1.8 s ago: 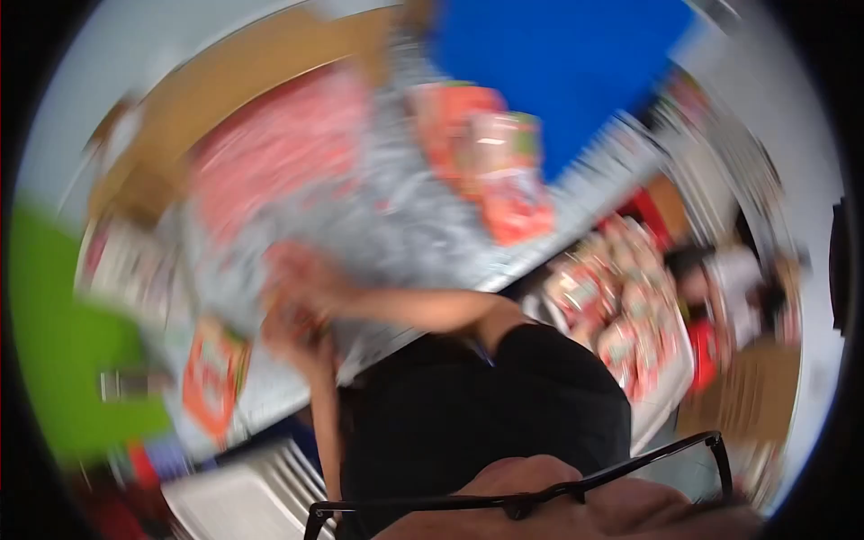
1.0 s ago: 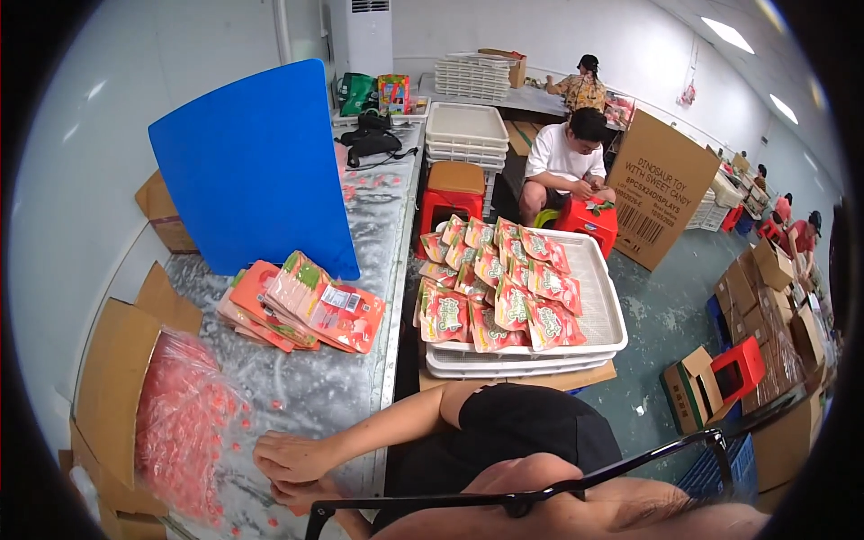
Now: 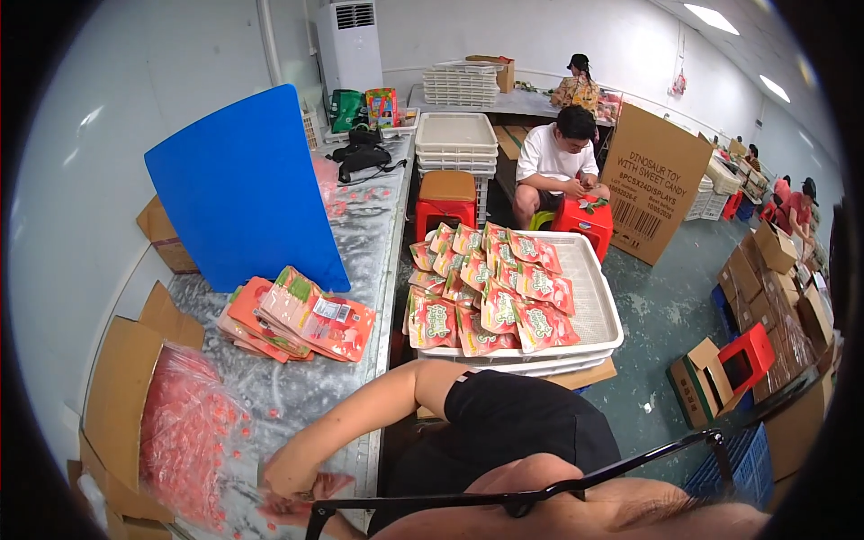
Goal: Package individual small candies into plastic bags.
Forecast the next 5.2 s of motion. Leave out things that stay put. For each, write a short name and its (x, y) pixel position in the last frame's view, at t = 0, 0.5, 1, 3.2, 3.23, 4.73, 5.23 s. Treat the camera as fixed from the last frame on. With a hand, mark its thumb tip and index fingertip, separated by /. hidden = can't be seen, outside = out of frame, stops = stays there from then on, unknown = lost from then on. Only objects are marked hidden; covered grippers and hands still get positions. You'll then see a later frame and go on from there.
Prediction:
orange-red candy pouch: (308, 494) (370, 506) (370, 538) outside outside outside outside
left hand: (309, 461)/(285, 463) (353, 504)/(348, 499) outside outside outside outside outside
right hand: (303, 494)/(300, 488) (361, 519)/(354, 521) (349, 531)/(346, 539) outside outside outside outside

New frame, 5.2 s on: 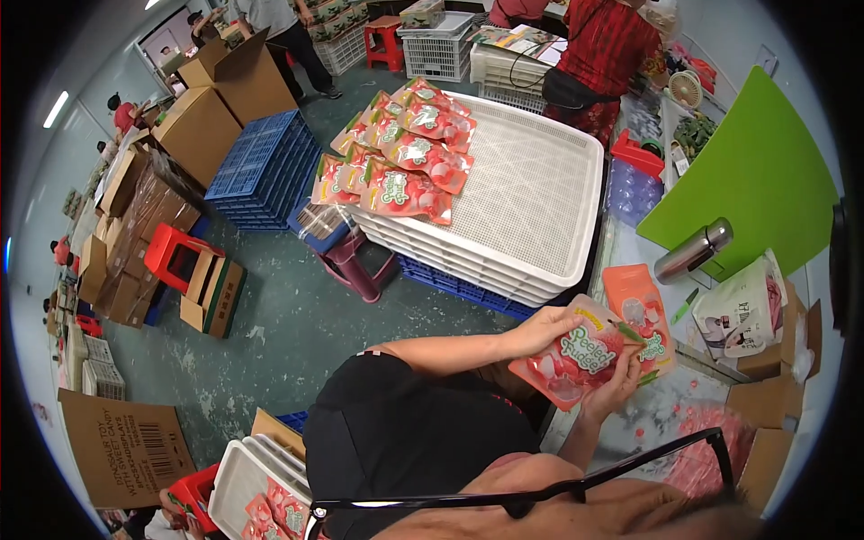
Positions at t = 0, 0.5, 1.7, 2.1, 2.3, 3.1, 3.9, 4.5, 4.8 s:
orange-red candy pouch: (574, 355) (476, 156) (405, 200) stops
orange-red candy pouch: (639, 313) (639, 313) (639, 313) (637, 317) (638, 319) (608, 388) (552, 426) (560, 396) (570, 402)
left hand: (579, 318)/(593, 330) (449, 141)/(437, 139) (652, 373)/(651, 358) (649, 366)/(636, 360) (650, 368)/(639, 353) (627, 402)/(614, 394) (540, 442)/(567, 455) (564, 406)/(590, 392) (569, 412)/(592, 399)
right hand: (630, 355)/(626, 347) (614, 353)/(618, 344) (590, 424)/(588, 419) (594, 431)/(592, 428) (608, 423)/(608, 419) (595, 420)/(615, 409) (553, 439)/(550, 437) (670, 410)/(685, 418) (666, 410)/(680, 412)

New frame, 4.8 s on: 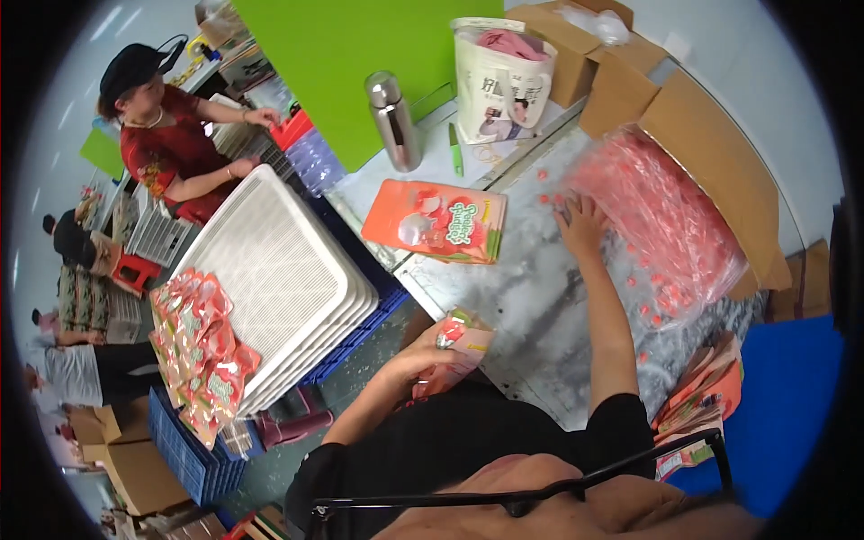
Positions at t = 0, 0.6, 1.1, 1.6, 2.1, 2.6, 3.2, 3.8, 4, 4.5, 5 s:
orange-red candy pouch: (451, 354) (454, 368) (451, 368) (451, 367) (467, 362) (484, 350) (505, 339) (486, 329) (485, 328) (498, 318) (510, 318)
handful of small wrapped red candies: hidden (576, 331) (571, 335) (571, 334) (548, 348) (531, 343) hidden hidden hidden hidden hidden
handful of small wrapped red candies: hidden (572, 265) (572, 265) (572, 265) (572, 265) (572, 265) (572, 265) (555, 253) (549, 253) (542, 294) (530, 309)
left hand: (460, 359)/(471, 319) (459, 374)/(474, 331) (458, 375)/(470, 335) (458, 373)/(471, 332) (474, 370)/(487, 324) (499, 363)/(524, 319) (505, 352)/(510, 303) (493, 344)/(488, 293) (493, 342)/(488, 292) (503, 337)/(507, 286) (510, 338)/(515, 288)
right hand: (553, 216)/(566, 199) (622, 329)/(630, 304) (577, 332)/(587, 310) (572, 331)/(582, 313) (536, 344)/(541, 330) (529, 328)/(531, 319) (580, 298)/(603, 280) (532, 263)/(548, 237) (524, 260)/(533, 242) (558, 279)/(550, 271) (558, 285)/(550, 278)

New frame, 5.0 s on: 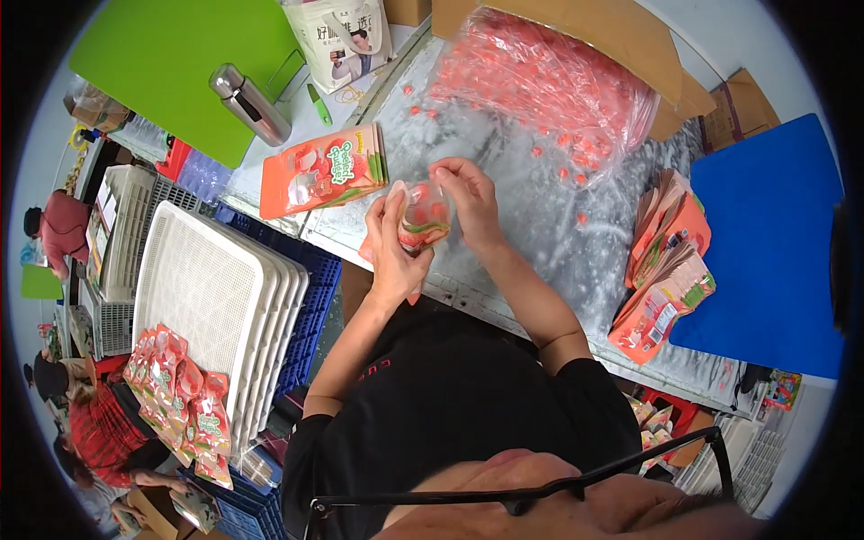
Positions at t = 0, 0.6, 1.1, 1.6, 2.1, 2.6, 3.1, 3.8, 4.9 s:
orange-red candy pouch: (416, 227) (400, 224) (394, 239) (386, 244) (383, 248) (380, 250) (381, 247) (420, 230) (407, 254)
handful of small wrapped red candies: hidden hidden (472, 185) (468, 191) (468, 191) (468, 191) (447, 186) (456, 182) (405, 249)
left hand: (425, 246)/(401, 193) (414, 238)/(381, 193) (409, 250)/(376, 207) (404, 254)/(368, 212) (401, 255)/(364, 215) (399, 256)/(361, 218) (396, 259)/(361, 216) (431, 249)/(397, 201) (425, 280)/(418, 209)
right hand: (442, 172)/(432, 169) (539, 143)/(559, 130) (530, 181)/(540, 160) (501, 198)/(512, 171) (534, 178)/(524, 162) (532, 197)/(534, 181) (423, 207)/(420, 177) (483, 153)/(470, 149) (440, 266)/(431, 258)

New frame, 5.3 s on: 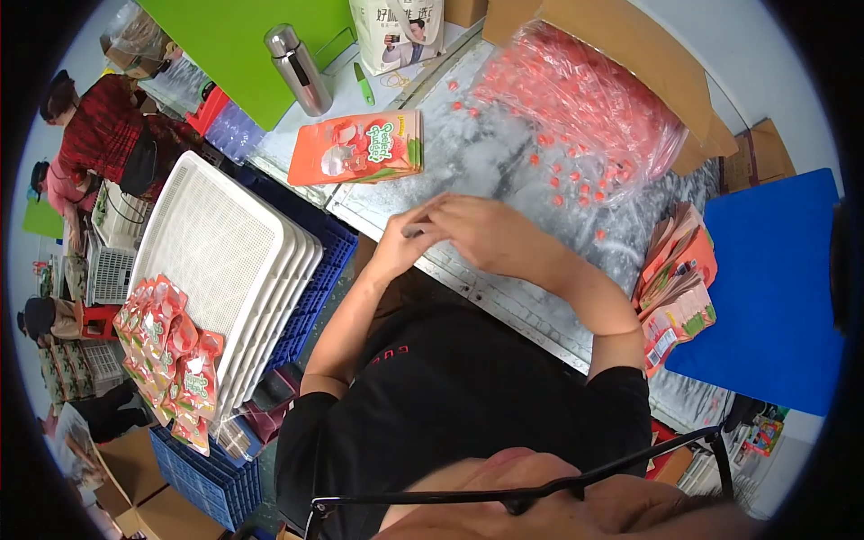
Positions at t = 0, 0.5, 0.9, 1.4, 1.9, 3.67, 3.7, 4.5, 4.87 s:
orange-red candy pouch: (423, 232) (440, 251) (438, 259) (436, 260) (428, 248) (194, 318) stops
orange-red candy pouch: (355, 147) (355, 147) (355, 147) (355, 147) (355, 147) (348, 149) (346, 149) (404, 200) (428, 259)
left hand: (445, 238)/(448, 200) (423, 219)/(437, 212) (423, 223)/(434, 219) (413, 229)/(438, 227) (390, 217)/(426, 208) (402, 141)/(393, 147) (402, 141)/(393, 149) (451, 215)/(439, 221) (447, 288)/(479, 231)
right hand: (463, 243)/(439, 215) (475, 216)/(470, 217) (470, 224)/(465, 227) (469, 214)/(465, 215) (461, 203)/(467, 181) (493, 215)/(491, 208) (493, 212)/(491, 204) (417, 269)/(419, 243) (441, 278)/(445, 274)

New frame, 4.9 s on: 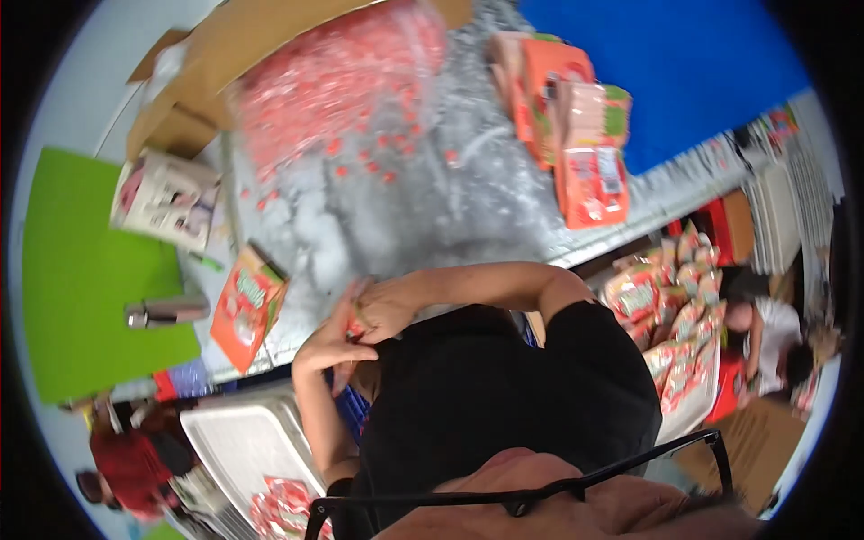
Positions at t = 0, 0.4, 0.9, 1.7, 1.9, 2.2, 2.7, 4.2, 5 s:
orange-red candy pouch: (354, 331) (362, 343) (352, 348) (340, 339) (334, 323) (320, 312) (319, 299) hidden (309, 323)
handful of small wrapped red candies: (362, 155) (362, 155) (349, 197) (357, 228) (363, 231) (331, 264) (316, 259) hidden hidden
left hand: (374, 348)/(354, 281) (362, 345)/(347, 307) (356, 352)/(333, 318) (351, 344)/(319, 312) (349, 327)/(310, 297) (354, 302)/(307, 278) (357, 289)/(300, 272) unknown
right hand: (361, 348)/(367, 335) (350, 219)/(341, 181) (351, 218)/(339, 189) (361, 243)/(347, 228) (359, 231)/(354, 223) (322, 243)/(326, 246) (312, 224)/(302, 234) (366, 249)/(348, 199) (358, 212)/(342, 188)

